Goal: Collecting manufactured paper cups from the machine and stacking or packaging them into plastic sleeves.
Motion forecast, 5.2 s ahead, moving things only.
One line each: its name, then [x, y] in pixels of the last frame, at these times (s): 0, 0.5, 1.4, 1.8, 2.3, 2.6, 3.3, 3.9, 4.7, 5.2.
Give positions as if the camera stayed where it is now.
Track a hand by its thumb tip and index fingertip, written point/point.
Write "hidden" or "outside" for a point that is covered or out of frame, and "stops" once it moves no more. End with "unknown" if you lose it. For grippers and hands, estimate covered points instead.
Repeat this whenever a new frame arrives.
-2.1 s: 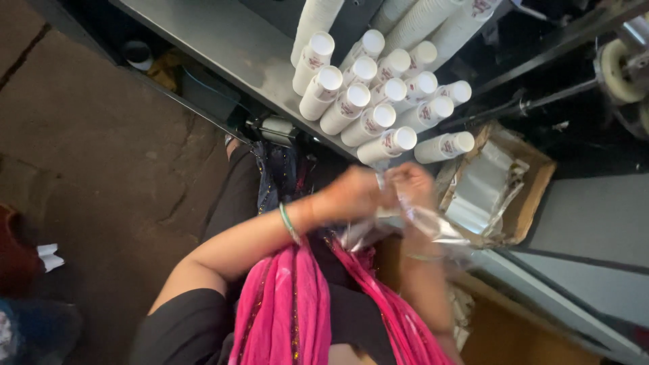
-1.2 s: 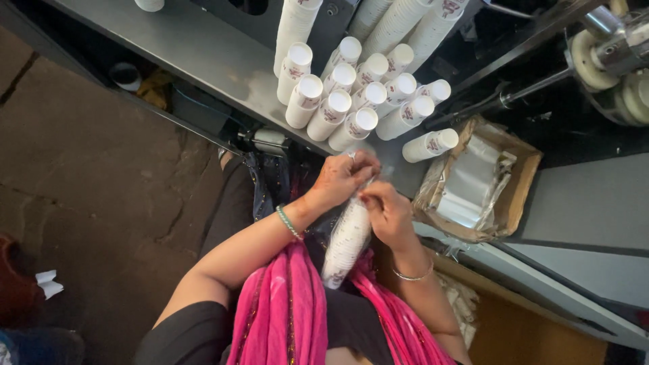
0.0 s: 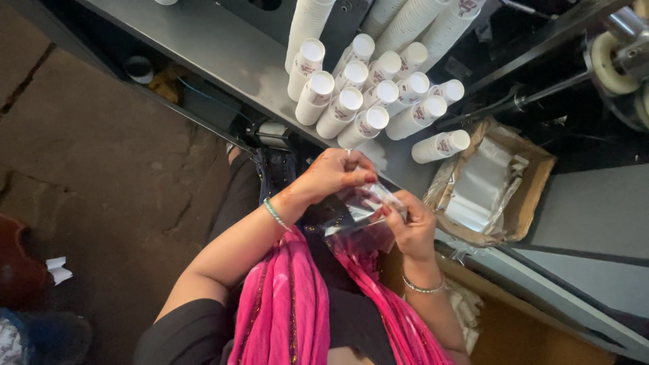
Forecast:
stack of white paper cups: [418, 117] [414, 121] [383, 144] [383, 144] [383, 144] [379, 153] [363, 231] [355, 216] [351, 212] [350, 210]
clear plastic sleeve: [365, 213] [376, 205] [455, 202] [414, 218] [405, 187] [411, 124] [365, 226] [355, 216] [351, 212] [350, 211]
left hand: [370, 171]/[371, 170] [368, 195]/[355, 193] [369, 189]/[380, 179] [365, 178]/[369, 184] [382, 190]/[383, 185] [365, 148]/[367, 150] [383, 181]/[385, 177] [376, 197]/[386, 174] [369, 184]/[376, 174] [367, 179]/[373, 168]
right hand: [386, 208]/[382, 205] [419, 119]/[438, 114] [390, 188]/[385, 182] [391, 191]/[386, 191] [402, 175]/[399, 168] [399, 135]/[397, 133] [393, 186]/[393, 183] [412, 185]/[393, 181] [384, 194]/[391, 179] [378, 196]/[388, 174]

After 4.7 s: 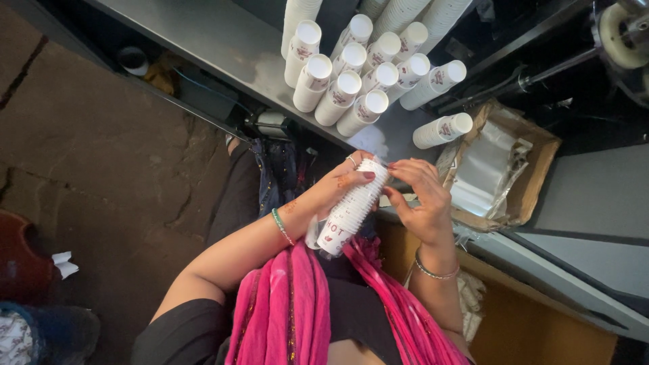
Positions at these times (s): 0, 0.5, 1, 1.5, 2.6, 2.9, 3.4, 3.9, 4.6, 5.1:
stack of white paper cups: [353, 206] [352, 204] [353, 201] [353, 198] [358, 192] [358, 191] [442, 197] hidden hidden hidden
clear plastic sleeve: [353, 206] [352, 204] [353, 201] [353, 198] [358, 192] [358, 191] [442, 197] hidden hidden hidden
clear plastic sleeve: hidden hidden hidden hidden hidden hidden hidden [495, 149] [407, 216] [399, 210]
left hand: [370, 176]/[378, 165] [368, 171]/[374, 159] [367, 167]/[372, 155] [367, 165]/[372, 151] [367, 157]/[372, 142] [367, 155]/[371, 141] [362, 153]/[377, 136] [383, 175]/[384, 186] [398, 195]/[408, 175] [372, 160]/[381, 175]
right hand: [387, 187]/[393, 171] [381, 189]/[391, 167] [376, 190]/[388, 163] [372, 198]/[386, 161] [370, 205]/[383, 171] [368, 209]/[382, 171] [443, 206]/[416, 178] [471, 157]/[477, 148] [428, 197]/[431, 192] [420, 193]/[423, 191]

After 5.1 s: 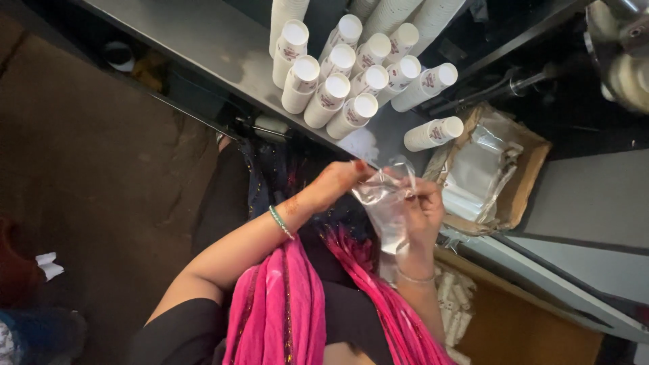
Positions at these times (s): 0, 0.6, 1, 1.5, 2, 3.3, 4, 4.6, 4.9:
stack of white paper cups: [425, 87] [425, 87] [425, 87] [425, 87] [420, 96] [376, 133] stops
clear plastic sleeve: [387, 211] [386, 219] [387, 201] [367, 202] [358, 216] [345, 206] [356, 212] [354, 209] [385, 206]
left hand: [360, 160]/[370, 176] [394, 251]/[380, 222] [341, 188]/[345, 190] [362, 182]/[366, 180] [355, 207]/[358, 201] [361, 196]/[361, 193] [353, 190]/[368, 175] [355, 196]/[360, 193] [377, 207]/[378, 200]
right hand: [408, 194]/[411, 191] [390, 193]/[394, 187] [405, 197]/[407, 195] [397, 214]/[395, 211] [430, 98]/[444, 83] [376, 210]/[379, 215] [362, 192]/[363, 184] [370, 190]/[372, 192] [388, 159]/[392, 156]

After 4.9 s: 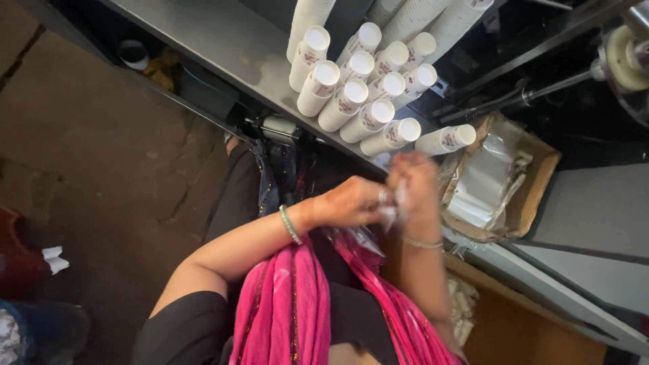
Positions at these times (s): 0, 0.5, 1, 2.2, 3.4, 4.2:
stack of white paper cups: [390, 137] [380, 157] [368, 229] hidden hidden hidden
stack of white paper cups: [416, 83] [416, 83] [416, 83] [416, 83] [405, 133] [390, 131]
clear plastic sleeve: [393, 208] [409, 148] [370, 217] hidden hidden hidden
clear plastic sleeve: hidden [357, 202] hidden [386, 192] [371, 231] [386, 222]
left hand: [387, 207]/[388, 200] [352, 157]/[352, 153] [379, 177]/[387, 169] [350, 135]/[363, 146] [375, 206]/[372, 204] [376, 175]/[387, 163]
right hand: [398, 162]/[402, 159] [393, 154]/[391, 143] [393, 185]/[394, 182] [388, 207]/[381, 210] [408, 150]/[419, 140] [394, 191]/[391, 188]

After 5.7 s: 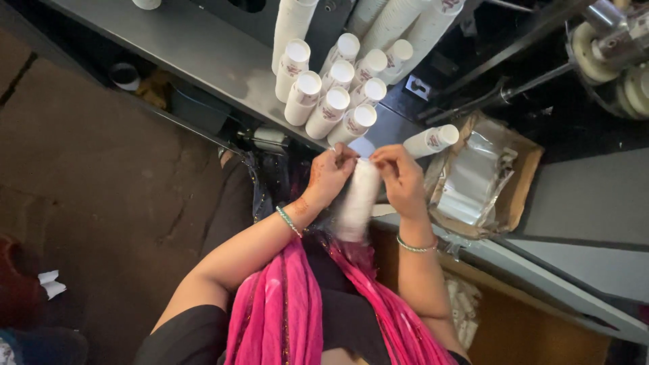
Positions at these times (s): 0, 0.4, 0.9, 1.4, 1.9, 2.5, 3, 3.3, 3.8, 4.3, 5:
stack of white paper cups: [357, 200] [354, 233] [438, 283] hidden hidden hidden hidden hidden hidden hidden hidden
stack of white paper cups: [353, 125] [353, 125] [353, 125] [353, 125] [353, 125] [353, 125] [353, 125] [353, 125] [353, 125] [357, 156] [360, 234]
clear plastic sleeve: [357, 200] [363, 222] [438, 283] hidden hidden hidden hidden hidden hidden hidden hidden
clear plastic sleeve: hidden hidden hidden [471, 172] [393, 208] [432, 220] [384, 203] [424, 223] [408, 201] [380, 144] [366, 221]
left hand: [352, 160]/[352, 156] [376, 218]/[376, 195] [369, 195]/[372, 194] [366, 193]/[368, 196] [391, 187]/[390, 186] [374, 180]/[377, 182] [372, 183]/[380, 179] [364, 181]/[368, 187] [367, 184]/[368, 181] [333, 152]/[334, 150] [368, 209]/[372, 200]
right hand: [377, 163]/[374, 160] [409, 180]/[412, 179] [453, 231]/[452, 228] [472, 165]/[475, 159] [413, 218]/[412, 214] [397, 186]/[393, 193] [382, 190]/[379, 176] [393, 189]/[389, 200] [383, 159]/[383, 161] [367, 155]/[367, 142] [410, 175]/[413, 172]

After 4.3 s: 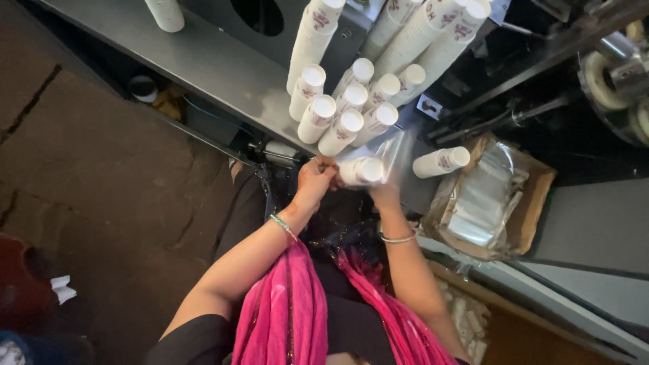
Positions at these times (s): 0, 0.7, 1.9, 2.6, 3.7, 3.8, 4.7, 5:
stack of white paper cups: [360, 171] [361, 250] hidden hidden hidden hidden hidden hidden
stack of white paper cups: [375, 124] [375, 124] [375, 124] [372, 129] [360, 150] stops
stack of white paper cups: [381, 91] [381, 91] [381, 91] [381, 91] [386, 158] [383, 165] stops
clear plastic sleeve: [383, 160] [368, 236] hidden hidden hidden hidden hidden hidden
clear plastic sleeve: hidden hidden [460, 213] [343, 232] [352, 231] [352, 232] [400, 259] [415, 212]
left hand: [337, 167]/[337, 165] [370, 225]/[374, 215] [390, 197]/[388, 196] [361, 205]/[345, 212] [353, 215]/[357, 213] [357, 220]/[363, 216] [374, 224]/[367, 224] [376, 198]/[378, 197]
right hand: [370, 171]/[370, 158] [411, 192]/[414, 189] [469, 217]/[469, 214] [379, 132]/[389, 119] [397, 157]/[405, 142] [393, 169]/[405, 159] [373, 207]/[376, 209] [401, 172]/[402, 174]

